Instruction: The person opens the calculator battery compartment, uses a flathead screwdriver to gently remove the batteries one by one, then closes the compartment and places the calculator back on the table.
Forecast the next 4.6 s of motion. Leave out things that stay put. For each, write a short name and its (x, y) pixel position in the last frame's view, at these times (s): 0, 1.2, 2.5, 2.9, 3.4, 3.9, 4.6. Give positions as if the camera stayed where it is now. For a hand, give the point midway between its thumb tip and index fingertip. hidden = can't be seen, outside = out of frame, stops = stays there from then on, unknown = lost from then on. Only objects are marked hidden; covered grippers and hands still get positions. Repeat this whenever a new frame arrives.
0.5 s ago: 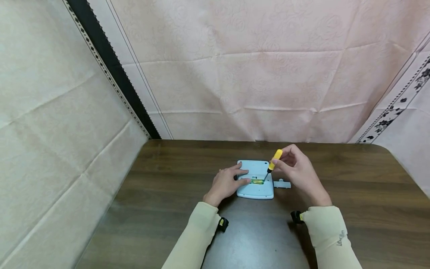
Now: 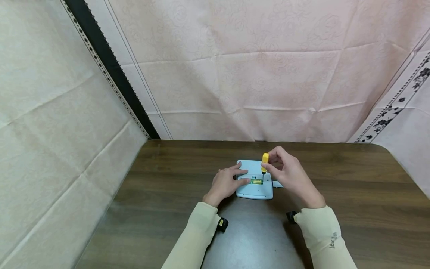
yellow-handled screwdriver: (264, 167) (277, 163) (276, 163) (278, 162) (284, 158) (299, 153) (307, 156)
right hand: (264, 164) (278, 158) (277, 158) (282, 157) (288, 151) (302, 149) (309, 152)

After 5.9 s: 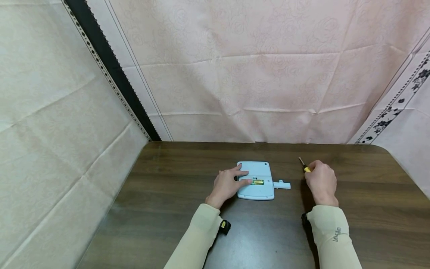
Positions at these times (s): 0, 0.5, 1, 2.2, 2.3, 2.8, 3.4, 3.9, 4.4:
green battery: (257, 182) (257, 182) (257, 182) (255, 182) (255, 182) (254, 182) (258, 177) (264, 170) (269, 167)
right hand: (308, 171) (306, 175) (301, 168) (254, 184) (254, 184) (254, 183) (257, 178) (262, 172) (268, 169)

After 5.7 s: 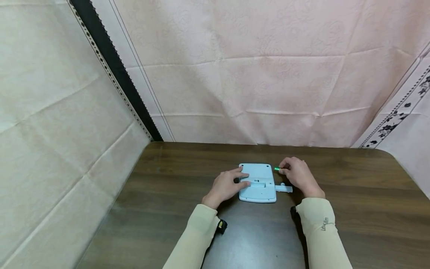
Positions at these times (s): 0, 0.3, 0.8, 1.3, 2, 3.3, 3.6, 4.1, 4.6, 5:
light blue battery cover: (284, 188) (284, 188) (284, 188) (284, 188) (284, 188) (285, 181) (277, 177) (262, 181) (258, 183) (257, 184)
right hand: (278, 170) (279, 172) (278, 172) (278, 172) (281, 180) (283, 176) (277, 172) (261, 176) (256, 179) (254, 180)

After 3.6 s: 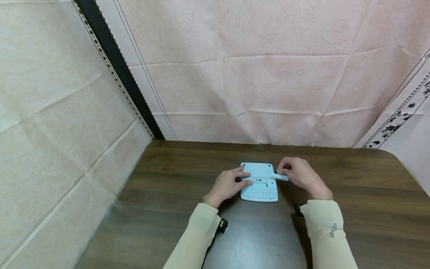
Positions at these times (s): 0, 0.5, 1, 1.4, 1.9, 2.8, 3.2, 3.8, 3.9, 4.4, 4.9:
light blue battery cover: (280, 176) (264, 180) (260, 183) stops
right hand: (279, 172) (263, 175) (258, 178) stops

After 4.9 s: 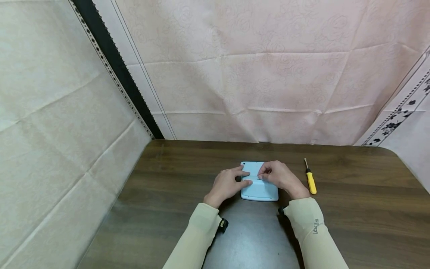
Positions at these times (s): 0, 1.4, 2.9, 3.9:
light blue calculator: (259, 181) (259, 181) (258, 171) (256, 172)
right hand: (258, 177) (270, 172) (273, 169) (270, 171)

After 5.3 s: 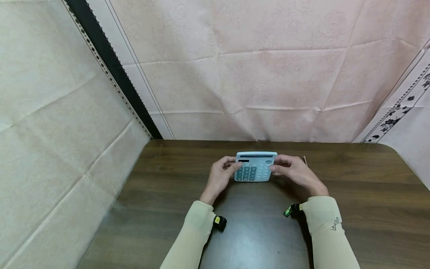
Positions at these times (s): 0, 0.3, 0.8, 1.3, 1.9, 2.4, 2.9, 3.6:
light blue calculator: (255, 167) (255, 168) (254, 170) (254, 172) (255, 176) stops
right hand: (269, 167) (270, 165) (270, 165) (269, 167) (269, 173) stops

